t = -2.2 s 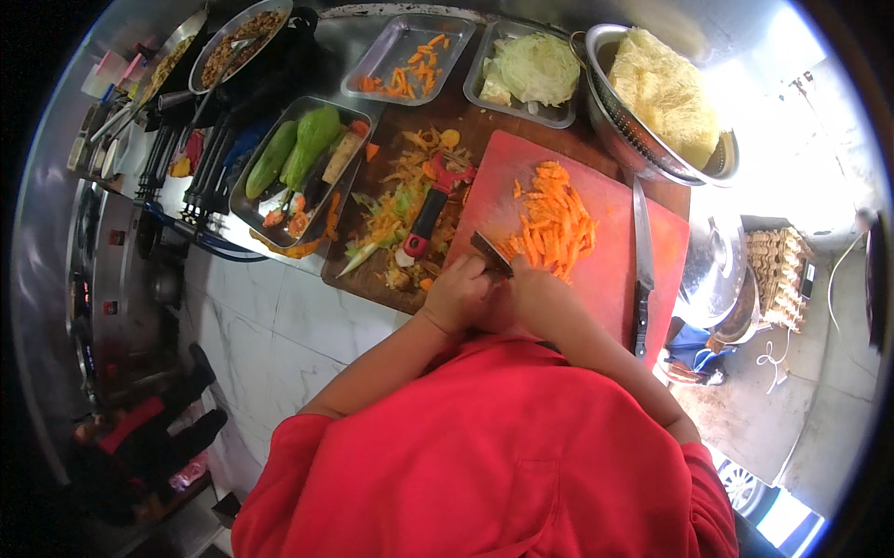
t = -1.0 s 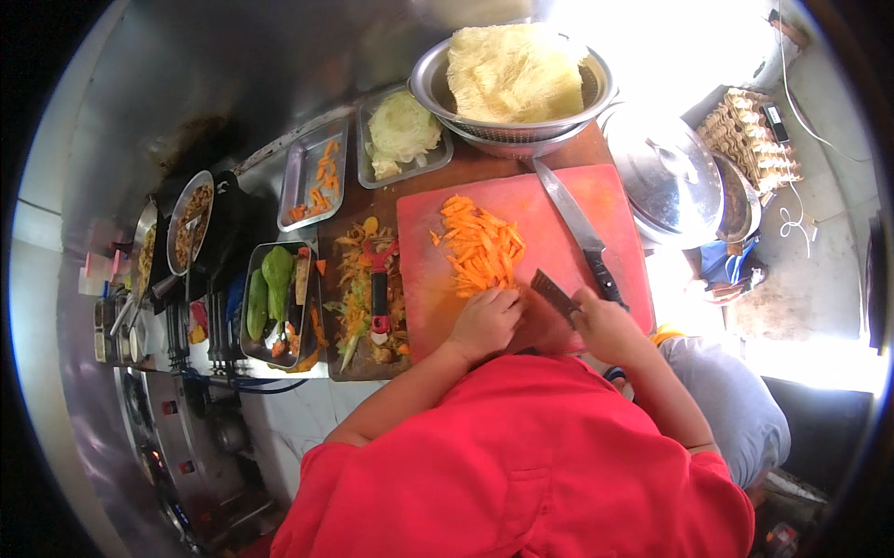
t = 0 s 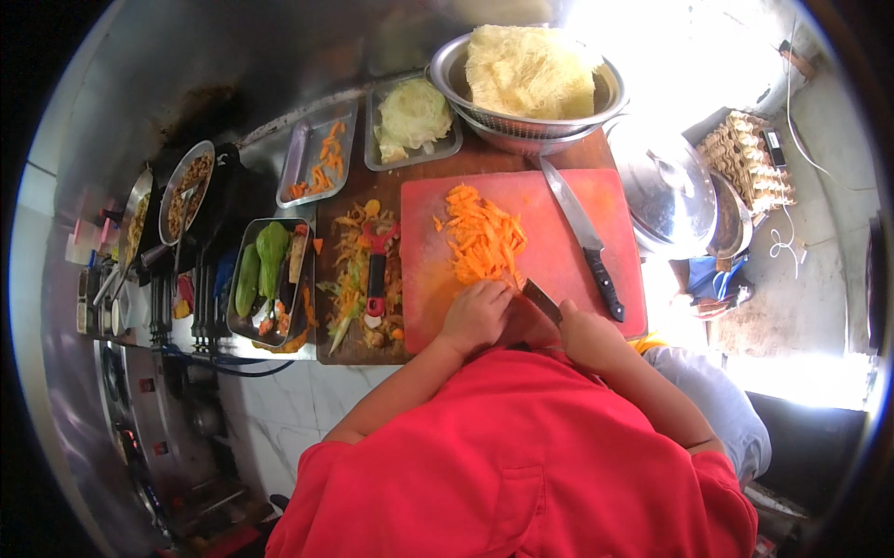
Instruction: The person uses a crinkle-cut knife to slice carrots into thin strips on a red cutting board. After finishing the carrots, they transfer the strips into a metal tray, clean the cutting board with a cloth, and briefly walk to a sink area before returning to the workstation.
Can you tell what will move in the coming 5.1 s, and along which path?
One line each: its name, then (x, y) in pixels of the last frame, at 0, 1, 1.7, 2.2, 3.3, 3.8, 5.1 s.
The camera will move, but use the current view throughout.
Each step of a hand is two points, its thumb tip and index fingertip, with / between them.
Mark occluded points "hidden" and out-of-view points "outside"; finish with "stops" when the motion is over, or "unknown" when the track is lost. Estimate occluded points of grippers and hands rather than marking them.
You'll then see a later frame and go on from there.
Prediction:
crinkle-cut knife with black handle: (545, 303) (530, 298) (543, 306) (551, 259) (528, 271) (462, 202) (561, 270)
large bunch of carrot strips: (483, 236) (483, 236) (483, 236) (485, 239) (504, 256) (436, 174) (318, 165)
small bunch of carrot strips: hidden hidden hidden hidden hidden (445, 264) (462, 272)
left hand: (508, 311)/(508, 294) (510, 320)/(512, 305) (504, 316)/(508, 301) (494, 303)/(458, 239) (498, 254)/(507, 231) (428, 185)/(427, 158) (453, 280)/(455, 231)
right hand: (564, 324)/(568, 317) (552, 323)/(555, 314) (560, 321)/(567, 314) (553, 274)/(559, 264) (524, 274)/(523, 256) (445, 191)/(444, 179) (557, 300)/(558, 283)

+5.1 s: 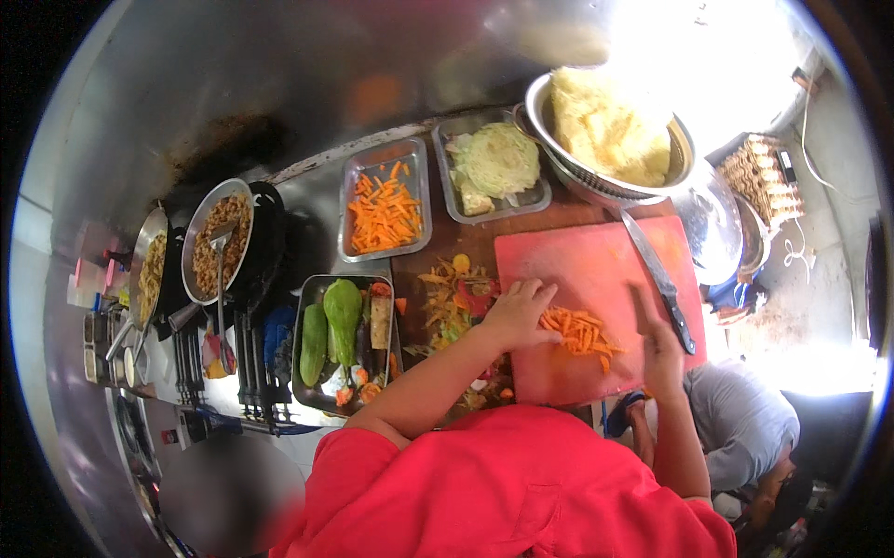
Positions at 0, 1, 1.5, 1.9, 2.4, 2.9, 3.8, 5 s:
crinkle-cut knife with black handle: (644, 314) (549, 279) (450, 190) (580, 277) (596, 345) (471, 222) (535, 268) (554, 267)
small bunch of carrot strips: (578, 332) (527, 267) hidden hidden hidden hidden hidden hidden
metal tray of green vegetables: (345, 340) (345, 340) (345, 340) (345, 340) (345, 340) (345, 340) (347, 343) (416, 163)
left hand: (550, 333)/(546, 284) (531, 294)/(535, 257) (369, 235)/(363, 216) (407, 217)/(406, 202) (546, 342)/(554, 312) (454, 243)/(453, 215) (352, 406)/(341, 391) (423, 207)/(425, 209)
right hand: (642, 341)/(642, 325) (549, 294)/(547, 289) (473, 214)/(477, 207) (606, 301)/(602, 288) (592, 363)/(591, 359) (480, 244)/(478, 235) (561, 295)/(556, 274) (599, 358)/(601, 335)

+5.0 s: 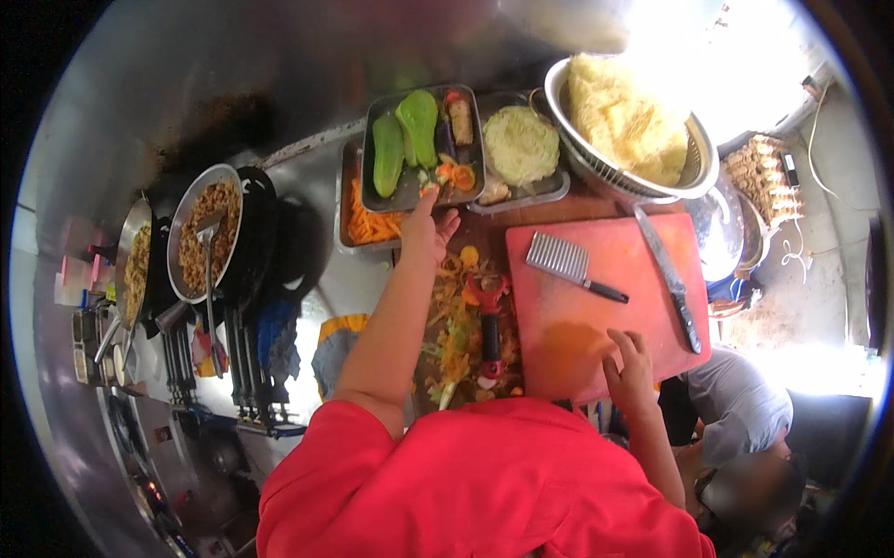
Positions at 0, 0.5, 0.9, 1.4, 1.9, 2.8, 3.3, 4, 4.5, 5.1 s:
red and black peeler: (490, 329) (484, 311) (601, 286) (639, 284) (644, 291) stops
pile of vegetable peels and scraps: (464, 332) (464, 332) (464, 332) (480, 337) (466, 346) (484, 360) (477, 349) (481, 333) (484, 335) (467, 326)
left hand: (430, 194)/(430, 196) (386, 349)/(379, 335) (444, 328)/(430, 305) (499, 294)/(490, 258) (436, 304)/(432, 280) (462, 339)/(455, 321) (450, 343)/(439, 304) (474, 352)/(486, 301) (499, 334)/(515, 291) (472, 301)/(480, 296)
right hand: (609, 358)/(611, 334) (486, 355)/(480, 326) (600, 318)/(592, 278) (632, 315)/(638, 281) (503, 271)/(498, 247) (506, 361)/(497, 317) (487, 406)/(481, 364) (442, 349)/(484, 314) (438, 363)/(495, 333) (467, 329)/(470, 303)

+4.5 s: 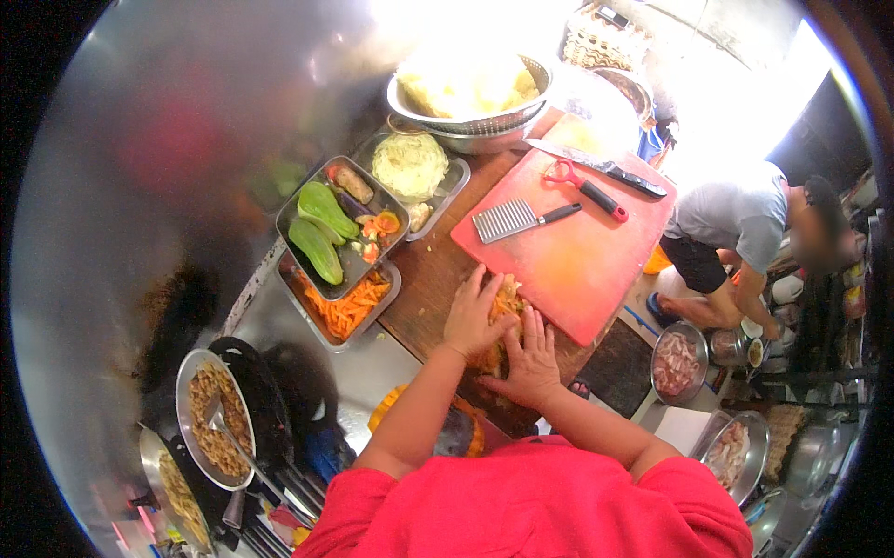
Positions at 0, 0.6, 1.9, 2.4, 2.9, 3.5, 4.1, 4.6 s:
pile of vegetable peels and scraps: (500, 324) (484, 327) outside outside outside hidden outside outside
left hand: (511, 314)/(495, 274) (469, 309)/(472, 301) outside outside outside outside outside outside
right hand: (485, 379)/(507, 317) (484, 334)/(470, 312) outside outside outside outside outside outside

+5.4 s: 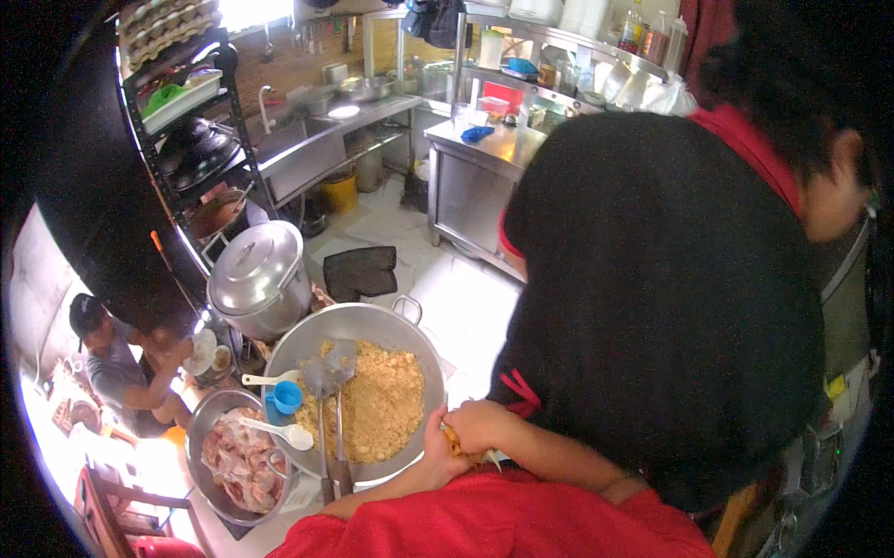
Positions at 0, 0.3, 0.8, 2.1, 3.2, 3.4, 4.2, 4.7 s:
pile of vegetable peels and scraps: (458, 441) (495, 452) (513, 451) (442, 291) (363, 178) (371, 166) (436, 153) (450, 162)
left hand: (443, 404)/(474, 405) (516, 411)/(541, 428) (545, 414)/(564, 432) (434, 227)/(454, 227) (364, 133)/(377, 135) (373, 122)/(385, 125) (429, 120)/(435, 121) (441, 139)/(443, 145)
right hand: (466, 442)/(458, 430) (514, 458)/(513, 439) (537, 460)/(537, 440) (457, 243)/(452, 242) (374, 141)/(371, 142) (377, 130)/(375, 130) (427, 124)/(428, 123) (433, 131)/(440, 129)

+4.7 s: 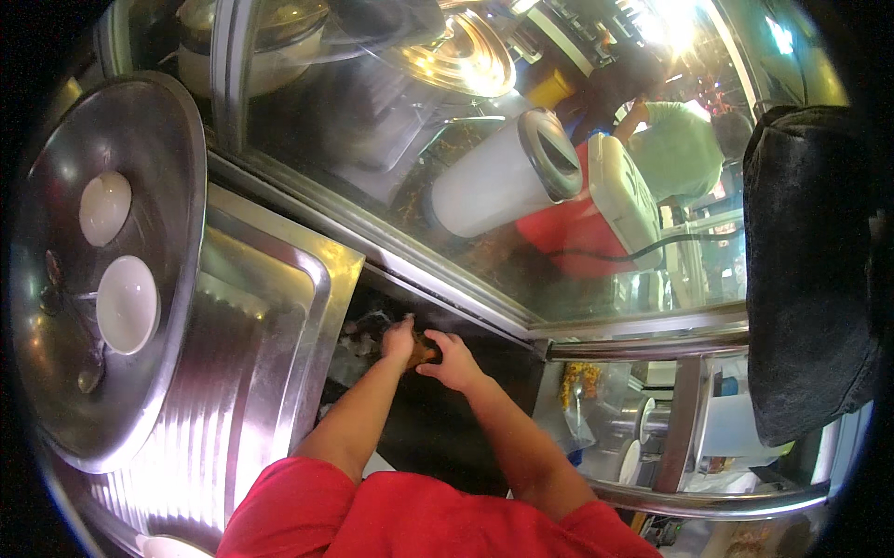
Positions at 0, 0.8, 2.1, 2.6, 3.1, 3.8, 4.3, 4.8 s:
pile of vegetable peels and scraps: (419, 350) (368, 342) (368, 342) hidden hidden hidden hidden hidden
left hand: (408, 318)/(409, 325) (416, 326)/(404, 322) (392, 488)/(396, 477) (502, 490)/(503, 480) (556, 518)/(556, 511) outside outside outside
right hand: (419, 369)/(428, 332) (435, 406)/(447, 372) outside outside outside outside outside outside

